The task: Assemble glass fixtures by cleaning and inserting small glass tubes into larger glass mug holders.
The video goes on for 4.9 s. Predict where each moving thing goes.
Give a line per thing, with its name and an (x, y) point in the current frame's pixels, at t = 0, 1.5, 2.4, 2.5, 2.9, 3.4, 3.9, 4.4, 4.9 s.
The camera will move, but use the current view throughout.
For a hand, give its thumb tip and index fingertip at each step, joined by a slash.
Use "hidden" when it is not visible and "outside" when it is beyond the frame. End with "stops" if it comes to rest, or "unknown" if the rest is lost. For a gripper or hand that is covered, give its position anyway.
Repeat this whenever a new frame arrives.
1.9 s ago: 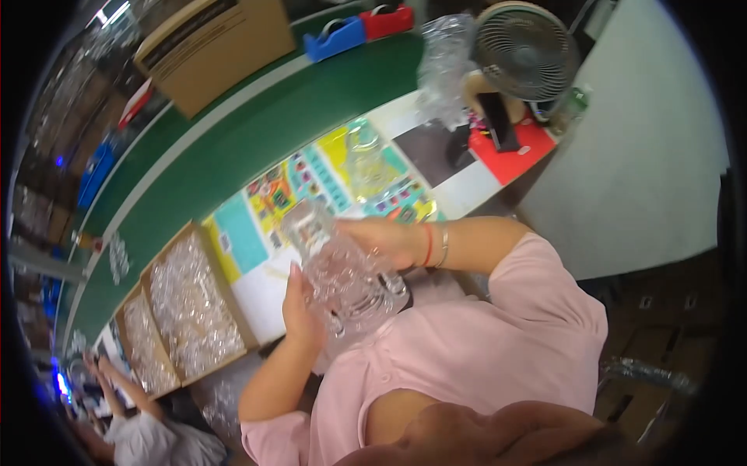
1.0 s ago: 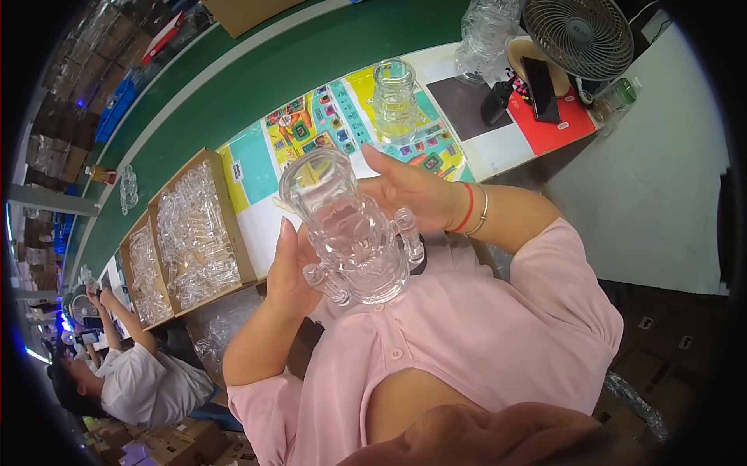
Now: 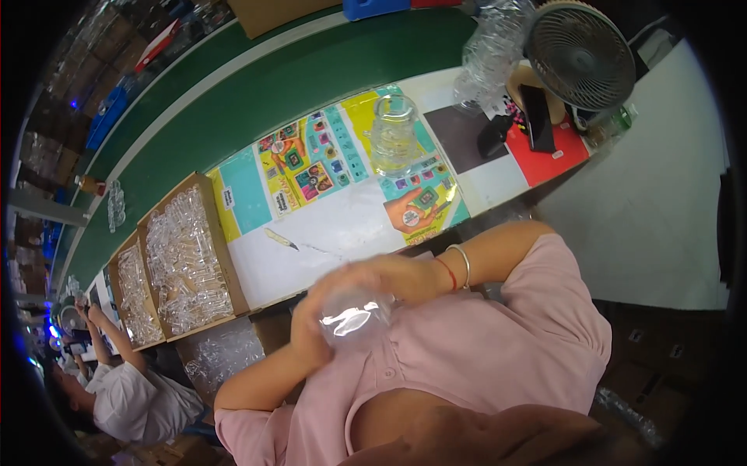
clear mug-shaped figure with side tubes: (356, 317) (225, 108) stops
small clear tube with ball end: hidden hidden hidden hidden (205, 278) (314, 250) (347, 229) (338, 236) (345, 227)
black glue bottle: (493, 135) (493, 135) (493, 135) (493, 135) (493, 135) (492, 131) (499, 166) (412, 204) (416, 146)
left hand: (357, 327)/(349, 270) (249, 209)/(242, 205) (157, 284)/(149, 288) (137, 288)/(137, 287) (197, 281)/(192, 267) (304, 272)/(291, 250) (340, 251)/(323, 228) (332, 259)/(314, 235) (341, 258)/(321, 234)
right hand: (359, 280)/(339, 294) (379, 250)/(371, 242) (380, 252)/(372, 246) (376, 254)/(369, 246) (488, 173)/(505, 153) (488, 153)/(493, 121) (487, 192)/(494, 159) (434, 239)/(423, 177) (464, 132)/(431, 111)

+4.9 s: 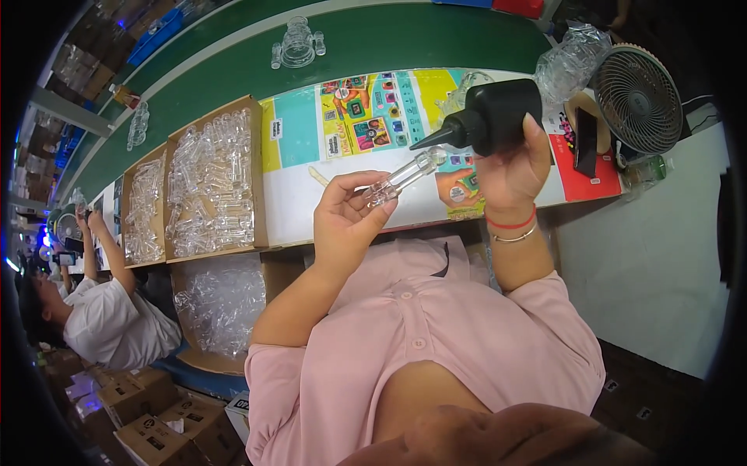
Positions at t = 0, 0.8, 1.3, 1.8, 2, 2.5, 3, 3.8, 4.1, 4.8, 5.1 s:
small clear tube with ball end: (404, 177) (398, 192) (401, 193) (402, 193) (402, 194) (396, 196) (391, 211) (392, 227) (388, 225) (360, 158) (319, 118)
black glue bottle: (493, 118) (484, 201) (475, 217) (475, 213) (474, 213) (474, 221) (466, 260) (465, 278) (469, 274) (503, 145) (518, 146)
left hand: (392, 207)/(377, 178) (386, 234)/(365, 206) (388, 234)/(367, 207) (392, 237)/(370, 210) (390, 240)/(369, 211) (384, 236)/(369, 207) (383, 238)/(369, 203) (376, 245)/(358, 209) (376, 244)/(357, 212) (356, 161)/(336, 146) (327, 117)/(312, 107)
right hand: (536, 118)/(510, 92) (506, 211)/(505, 153) (478, 232)/(503, 171) (483, 225)/(501, 169) (481, 223)/(499, 171) (477, 233)/(501, 179) (453, 289)/(497, 241) (458, 310)/(499, 278) (462, 307)/(506, 265) (532, 133)/(512, 118) (543, 133)/(522, 117)

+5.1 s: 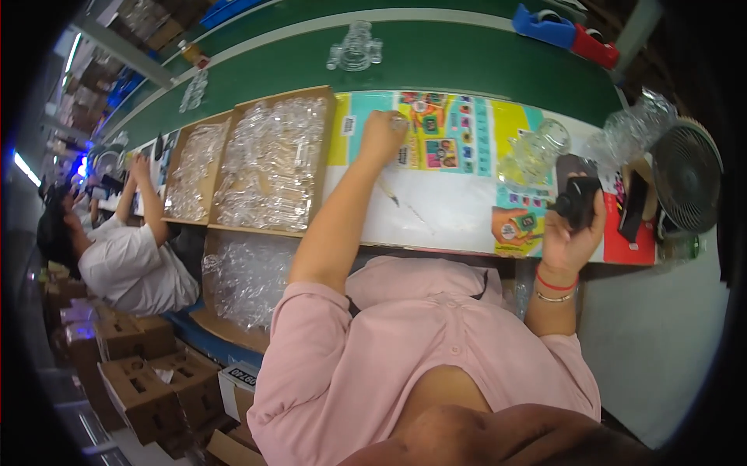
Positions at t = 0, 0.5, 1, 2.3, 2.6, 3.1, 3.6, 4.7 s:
small clear tube with ball end: (398, 125) (363, 123) stops
small clear tube with ball end: hidden hidden (302, 130) (464, 230) (464, 234) (450, 235) (451, 254) (444, 240)
black glue bottle: (577, 202) (575, 205) (573, 217) (537, 282) (540, 267) (530, 301) (526, 317) (526, 305)
left hand: (402, 124)/(390, 110) (304, 123)/(292, 117) (313, 132)/(307, 123) (443, 267)/(421, 252) (440, 271)/(423, 258) (433, 264)/(427, 254) (433, 269)/(425, 243) (432, 263)/(420, 241)
right hand: (601, 194)/(586, 173) (599, 196)/(583, 173) (603, 215)/(589, 188) (534, 299)/(575, 259) (547, 279)/(571, 235) (515, 327)/(565, 288) (507, 338)/(559, 314) (511, 334)/(561, 298)

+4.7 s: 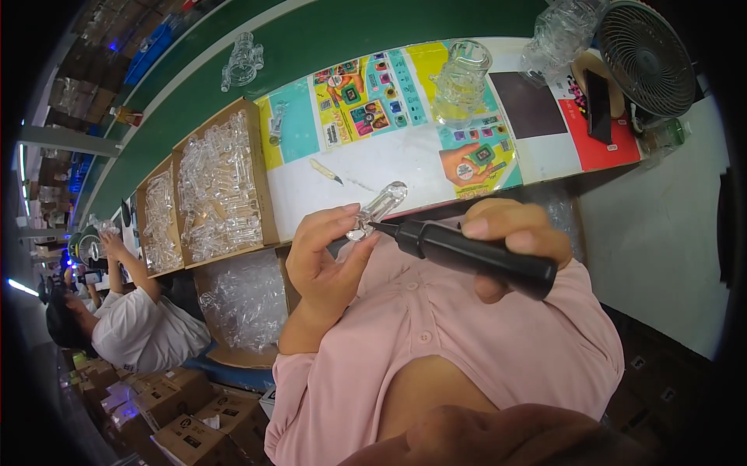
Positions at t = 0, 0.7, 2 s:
small clear tube with ball end: (377, 210) (391, 183) (506, 139)
black glue bottle: (476, 257) (535, 123) (551, 103)
left hand: (375, 236)/(348, 220) (386, 197)/(372, 173) (449, 119)/(409, 74)
right hand: (472, 294)/(514, 238) (546, 111)/(525, 110) (524, 127)/(511, 115)

